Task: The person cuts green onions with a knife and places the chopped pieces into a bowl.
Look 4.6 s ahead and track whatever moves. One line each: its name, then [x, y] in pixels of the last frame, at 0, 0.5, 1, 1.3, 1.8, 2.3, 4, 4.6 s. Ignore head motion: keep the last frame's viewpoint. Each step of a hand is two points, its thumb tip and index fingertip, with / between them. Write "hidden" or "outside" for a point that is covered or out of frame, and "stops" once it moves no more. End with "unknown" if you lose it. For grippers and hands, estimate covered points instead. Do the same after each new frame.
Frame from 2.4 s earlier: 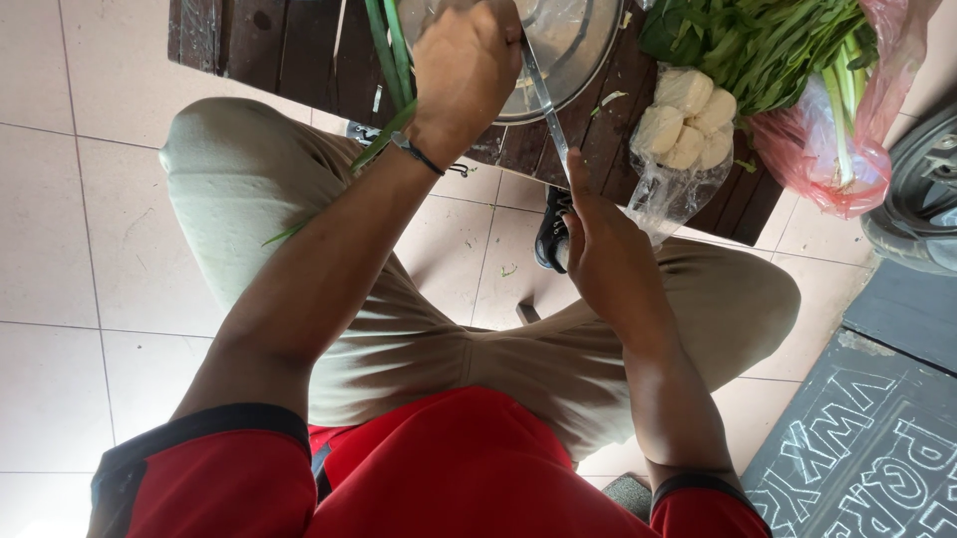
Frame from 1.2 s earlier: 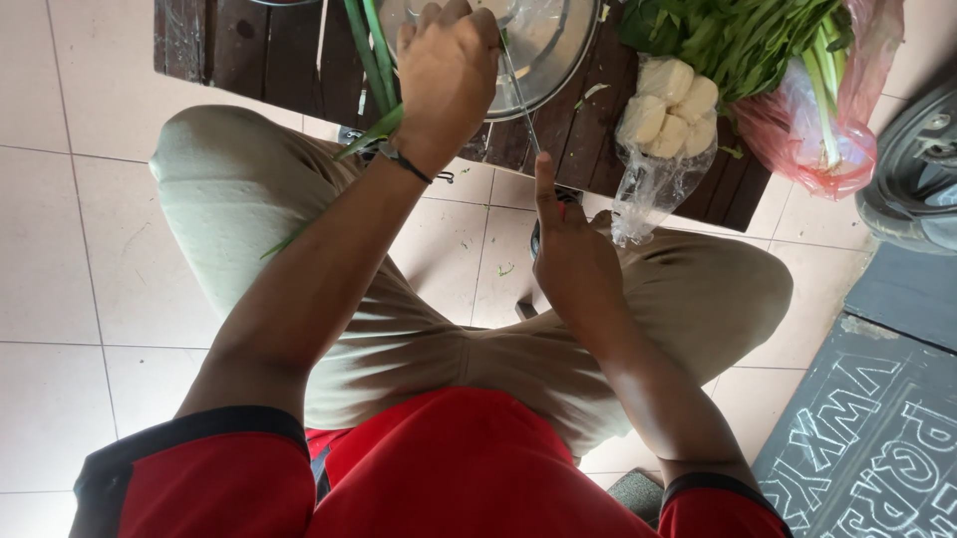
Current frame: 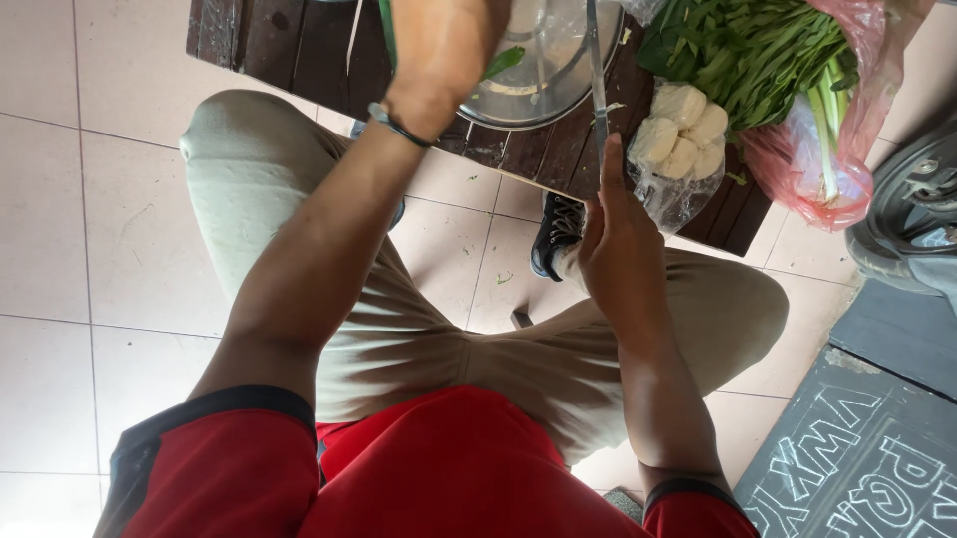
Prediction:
kitchen knife with red handle: [600, 105] [599, 100] [595, 104] [594, 100] [593, 106] [577, 120] [550, 112] [567, 108]
long green onion stalk: [486, 70] [486, 70] [425, 112] [391, 137] [400, 132] [404, 133] [411, 119] [413, 119]
right hand: [588, 205]/[620, 137] [593, 202]/[621, 136] [586, 202]/[616, 135] [586, 203]/[617, 137] [584, 208]/[617, 138] [579, 216]/[598, 149] [567, 209]/[564, 142] [563, 206]/[583, 141]

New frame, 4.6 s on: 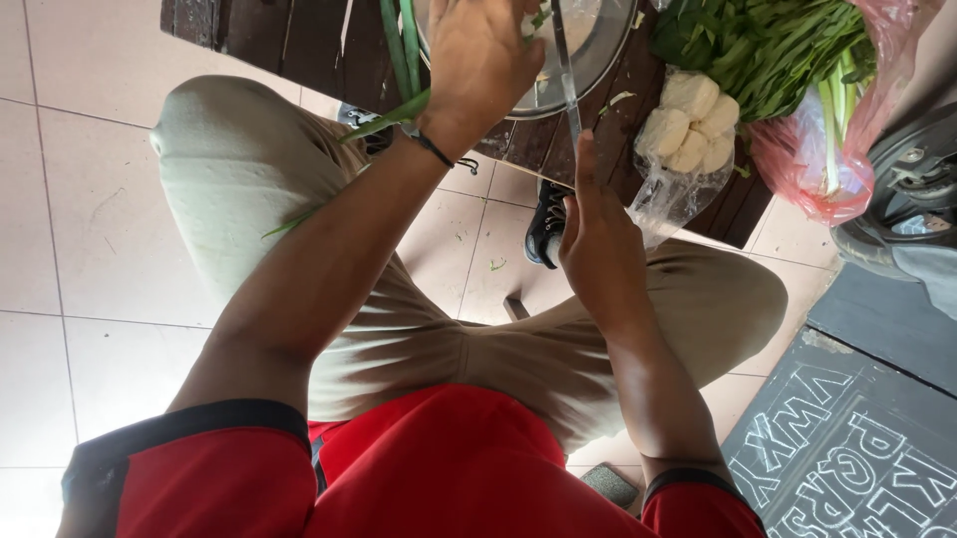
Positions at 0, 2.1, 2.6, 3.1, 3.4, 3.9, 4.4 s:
kitchen knife with red handle: [571, 102] [596, 107] [568, 115] [579, 105] [570, 109] [561, 112] [549, 112]
right hand: [566, 203]/[589, 137] [584, 201]/[619, 135] [574, 215]/[592, 144] [583, 214]/[604, 145] [576, 214]/[594, 144] [573, 222]/[587, 153] [566, 231]/[569, 151]

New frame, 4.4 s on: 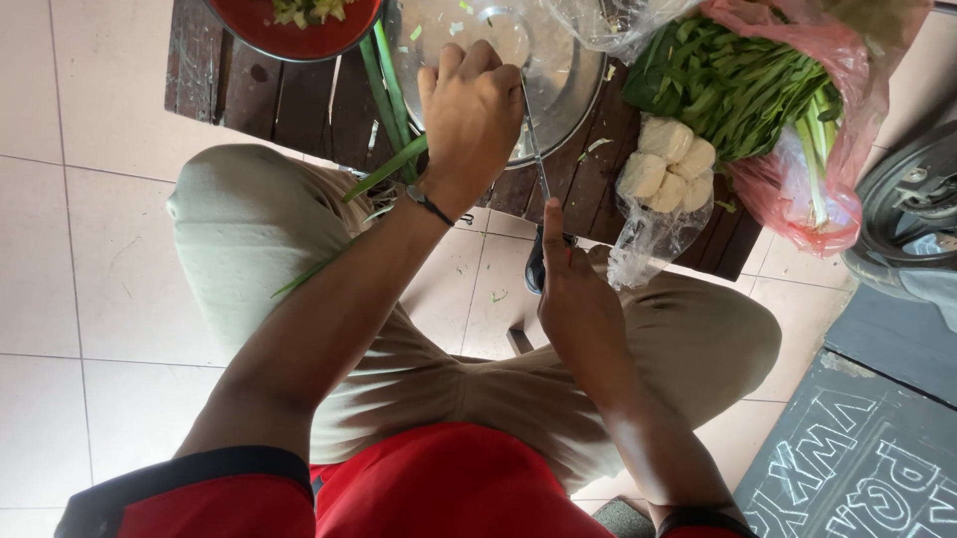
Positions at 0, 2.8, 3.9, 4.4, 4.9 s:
kitchen knife with red handle: [540, 167] [605, 148] [546, 169] [540, 162] [539, 160]
long green onion stalk: [405, 157] [453, 126] [391, 165] [394, 156] [400, 159]
left hand: [511, 82]/[513, 90] [447, 19]/[442, 17] [504, 73]/[508, 82] [505, 76]/[506, 86] [514, 86]/[517, 91]
right hand: [560, 277]/[560, 205] [598, 248]/[625, 184] [561, 264]/[570, 202] [559, 258]/[562, 199] [549, 253]/[558, 190]

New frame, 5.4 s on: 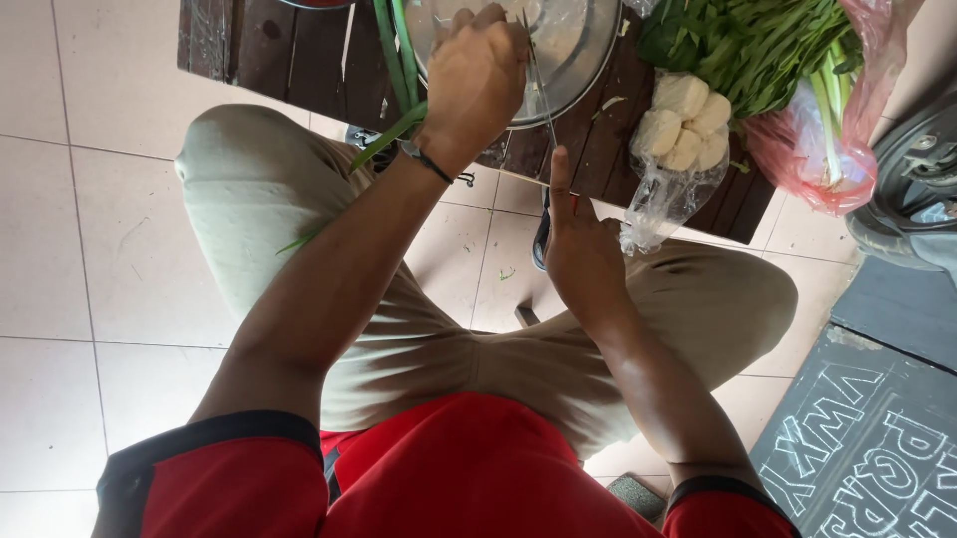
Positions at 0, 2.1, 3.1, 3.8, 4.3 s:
kitchen knife with red handle: [549, 120] [592, 97] [555, 121] [544, 117] [551, 114]
long green onion stalk: [407, 123] [480, 59] [403, 116] [397, 116] [381, 117]
left hand: [520, 48]/[518, 56] [496, 5]/outside [512, 40]/[516, 46] [508, 38]/[517, 42] [499, 14]/outside
right hand: [564, 217]/[566, 153] [580, 200]/[616, 131] [570, 223]/[584, 152] [569, 227]/[567, 150] [555, 211]/[572, 149]

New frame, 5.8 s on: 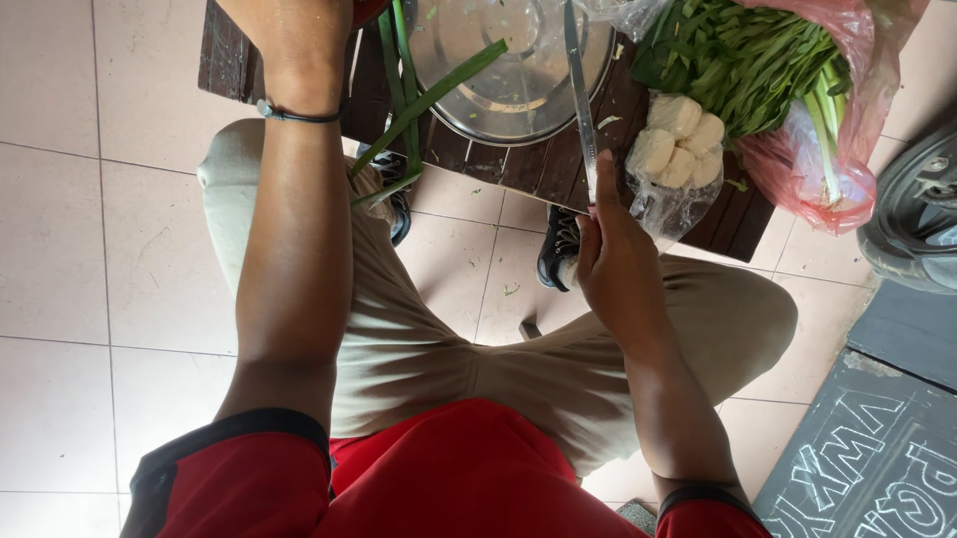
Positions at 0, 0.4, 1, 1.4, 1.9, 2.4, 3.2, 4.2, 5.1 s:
kitchen knife with red handle: [585, 123] [587, 125] [574, 123] [558, 129] [559, 140] [557, 144] [550, 135] [553, 134] [564, 129]
long green onion stalk: [431, 97] [431, 97] [412, 110] [422, 101] [425, 104] [423, 104] [420, 99] [421, 88] [417, 86]
right hand: [578, 220]/[608, 154] [580, 224]/[612, 157] [575, 225]/[597, 159] [569, 230]/[584, 164] [565, 234]/[582, 172] [580, 262]/[580, 185] [572, 251]/[572, 174] [562, 238]/[570, 173] [561, 223]/[582, 161]

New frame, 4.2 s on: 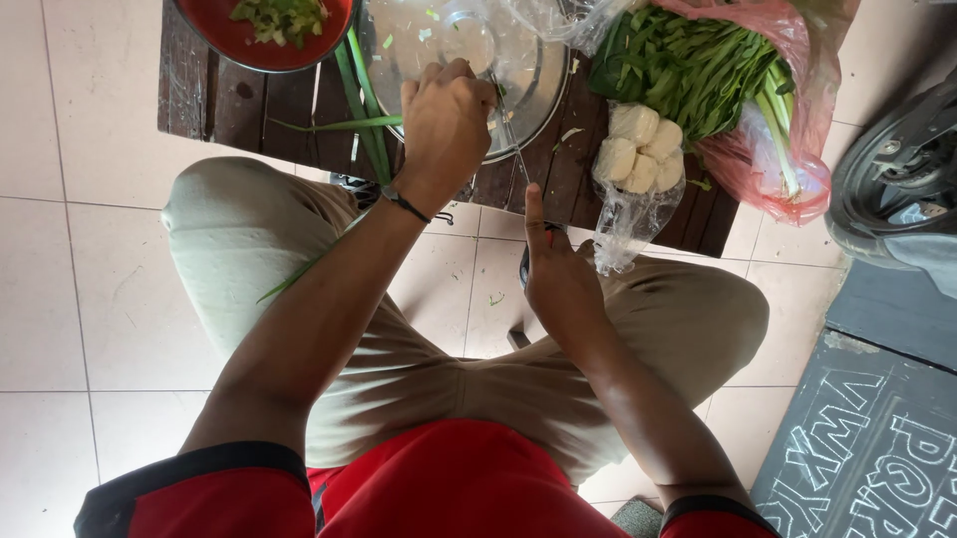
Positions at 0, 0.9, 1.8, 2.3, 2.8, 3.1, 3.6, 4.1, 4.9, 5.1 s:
kitchen knife with red handle: [519, 155] [528, 151] [513, 164] [505, 161] [502, 157] [503, 157] [512, 144] [501, 155] stops
long green onion stalk: [386, 121] [381, 119] [373, 120] [370, 120] [366, 99] [360, 88] [367, 126] [361, 134] stops
left hand: [483, 101]/[493, 106] [488, 92]/[483, 94] [476, 94]/[479, 94] [469, 89]/[477, 95] [463, 88]/[476, 96] [459, 98]/[472, 108] [477, 92]/[473, 93] [468, 87]/[468, 91] stops
right hand: [537, 254]/[538, 192] [533, 241]/[548, 181] [535, 264]/[538, 196] [527, 258]/[520, 192] [525, 247]/[517, 191] [525, 251]/[518, 192] [521, 234]/[530, 174] [513, 247]/[522, 188] stops

